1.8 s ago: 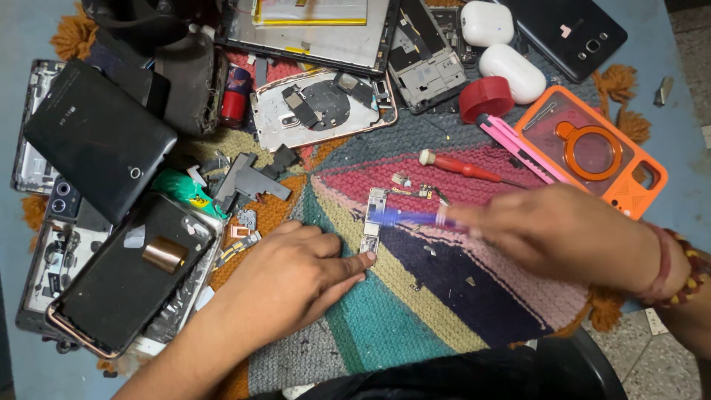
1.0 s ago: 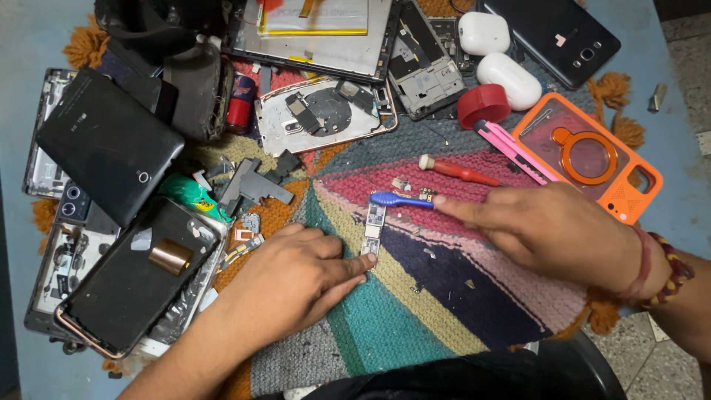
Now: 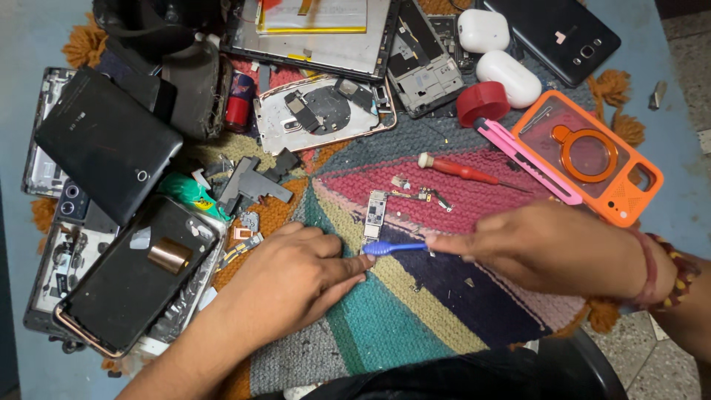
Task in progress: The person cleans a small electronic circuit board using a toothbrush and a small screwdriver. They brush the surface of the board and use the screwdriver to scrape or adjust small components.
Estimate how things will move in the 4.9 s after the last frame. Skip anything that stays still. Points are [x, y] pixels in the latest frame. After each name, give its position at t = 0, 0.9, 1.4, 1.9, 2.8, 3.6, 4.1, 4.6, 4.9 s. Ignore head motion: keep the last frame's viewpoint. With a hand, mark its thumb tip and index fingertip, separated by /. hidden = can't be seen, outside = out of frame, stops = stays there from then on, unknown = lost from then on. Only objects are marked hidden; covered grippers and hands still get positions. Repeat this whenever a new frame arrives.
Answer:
blue and pink toothbrush: [431, 244] [424, 192] [410, 186] [349, 201] [349, 201] [349, 201] [349, 201] [405, 209] [490, 215]
narrow circuit board with exposed chips: [373, 223] [375, 214] [382, 216] [384, 218] [383, 219] [383, 235] stops
small circuit board with silver shields: [302, 111] [302, 111] [302, 111] [302, 111] [306, 120] [373, 177] [389, 280] [385, 270] [382, 271]
left hand: [358, 284]/[366, 266] [372, 277]/[374, 242] [358, 273]/[377, 242] [358, 274]/[378, 244] [354, 273]/[376, 243] [360, 267]/[353, 236] [368, 310]/[379, 281] [369, 300]/[372, 275] [371, 297]/[371, 285]
right hand: [477, 249]/[431, 229] [468, 215]/[440, 187] [458, 218]/[431, 179] [367, 165]/[345, 143] [321, 147]/[322, 124] [400, 176]/[398, 176] [417, 266]/[416, 252] [447, 219]/[438, 188] [485, 205]/[481, 182]

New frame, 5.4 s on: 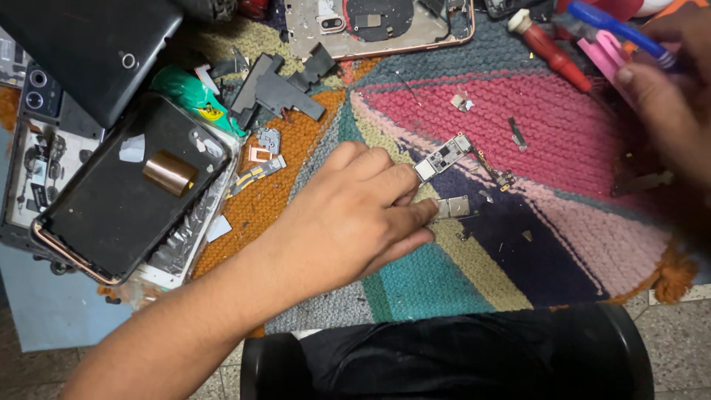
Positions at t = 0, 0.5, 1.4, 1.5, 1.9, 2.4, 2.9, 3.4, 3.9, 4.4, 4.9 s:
blue and pink toothbrush: [664, 58] [564, 74] [587, 102] stops
small circuit board with silver shields: [447, 208] [447, 207] [437, 211] [433, 212] [438, 211] [435, 211] [435, 210] [432, 212] [441, 209] [439, 211] [449, 208]
left hand: [427, 248]/[432, 215] [427, 246]/[435, 220] [424, 250]/[412, 215] [425, 249]/[409, 217] [426, 249]/[417, 213] [422, 250]/[408, 218] [421, 250]/[413, 217] [424, 250]/[408, 221] [425, 249]/[414, 215] stops
right hand: [599, 64]/[617, 26] [567, 66]/[576, 40] [459, 239]/[440, 221] [453, 239]/[442, 216] [458, 244]/[445, 223] [459, 249]/[434, 220] [452, 244]/[438, 221] [465, 241]/[439, 210] [470, 248]/[445, 218] [460, 241]/[446, 218] [503, 149]/[496, 133]

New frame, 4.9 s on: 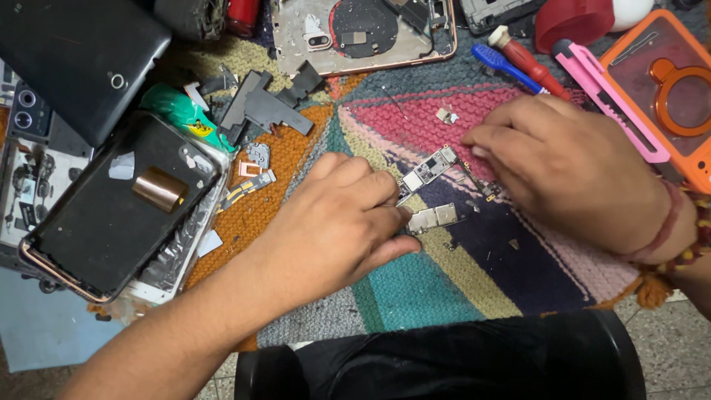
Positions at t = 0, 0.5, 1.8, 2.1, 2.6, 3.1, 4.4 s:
right hand: [483, 158]/[476, 142] [444, 254]/[428, 234] [451, 218]/[441, 195] [461, 253]/[431, 227] [455, 250]/[437, 234] [466, 187]/[462, 158] [461, 239]/[446, 219]

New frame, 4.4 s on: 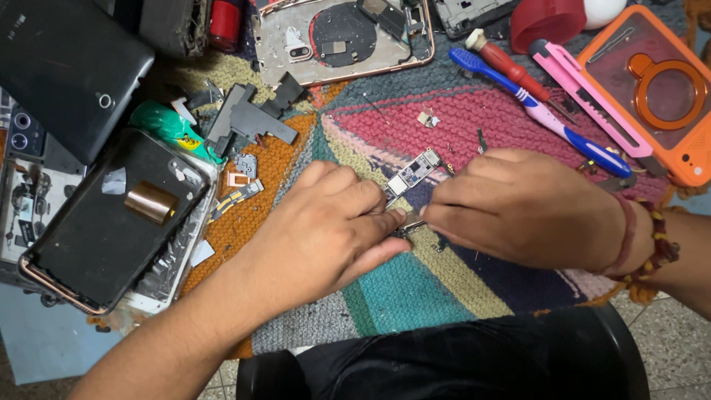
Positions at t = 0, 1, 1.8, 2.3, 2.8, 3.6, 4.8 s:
small red screwdriver: [518, 74] [518, 74] [518, 74] [518, 74] [518, 74] [518, 74] [504, 92]
pink utility knife: [591, 99] [591, 99] [591, 108] [660, 70] [537, 59] [537, 70] [567, 108]
right hand: [450, 239]/[434, 220] [470, 220]/[466, 200] [586, 94]/[592, 65] [598, 119]/[605, 91] [534, 101]/[541, 65] [533, 81]/[535, 44] [508, 121]/[519, 79]

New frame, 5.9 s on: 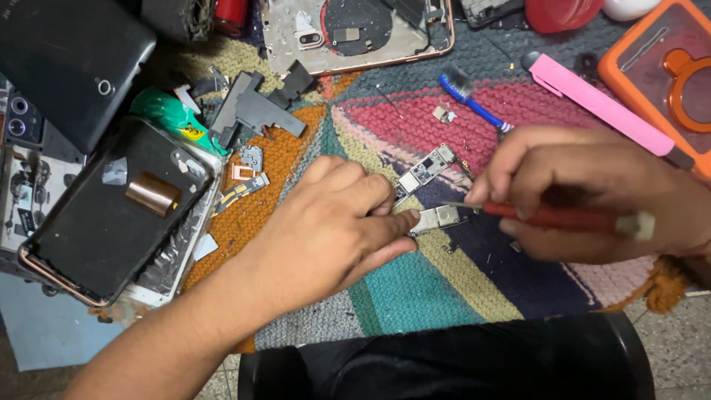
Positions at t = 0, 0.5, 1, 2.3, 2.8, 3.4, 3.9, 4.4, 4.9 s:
blue and pink toothbrush: [502, 127] [502, 127] [502, 127] [502, 127] [502, 127] [502, 127] [502, 127] [541, 171] [608, 49]
small red screwdriver: [544, 216] [540, 233] [542, 232] [540, 226] [541, 229] [575, 188] [532, 90] [537, 107] [537, 107]
right hand: [519, 239]/[536, 222] [512, 253]/[528, 242] [514, 256]/[531, 238] [515, 254]/[536, 240] [519, 258]/[535, 242] [547, 198]/[563, 206] [554, 100]/[575, 77] [552, 193]/[536, 168] [597, 75]/[602, 44]

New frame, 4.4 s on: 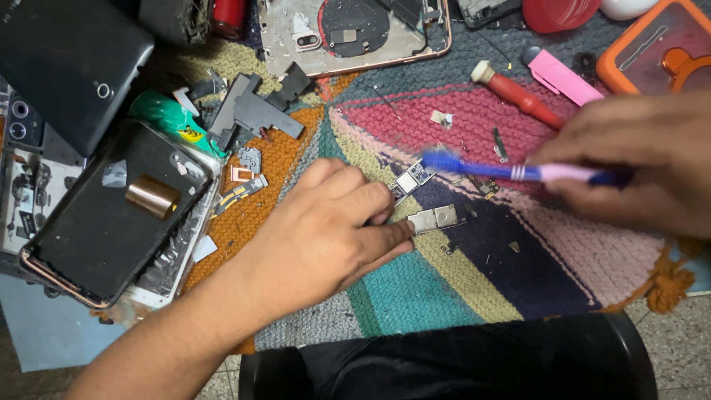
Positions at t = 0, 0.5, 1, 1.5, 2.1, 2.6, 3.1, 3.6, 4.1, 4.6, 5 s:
blue and pink toothbrush: [539, 172] [607, 49] [601, 58] stops
small red screwdriver: [533, 107] [533, 107] [533, 107] [525, 110] [526, 97] [526, 97] [526, 97] [526, 97] [533, 97] [621, 112] [547, 218]
left hand: [406, 257]/[402, 239] [406, 255]/[411, 230] stops
right hand: [550, 193]/[534, 169] [596, 75]/[601, 43] [558, 117]/[560, 93] [536, 152]/[535, 95] [504, 180]/[497, 147] [496, 227]/[490, 206] [471, 212]/[474, 166] [552, 139]/[548, 114] [556, 147]/[560, 120] [539, 158]/[534, 138] [498, 245]/[501, 233]

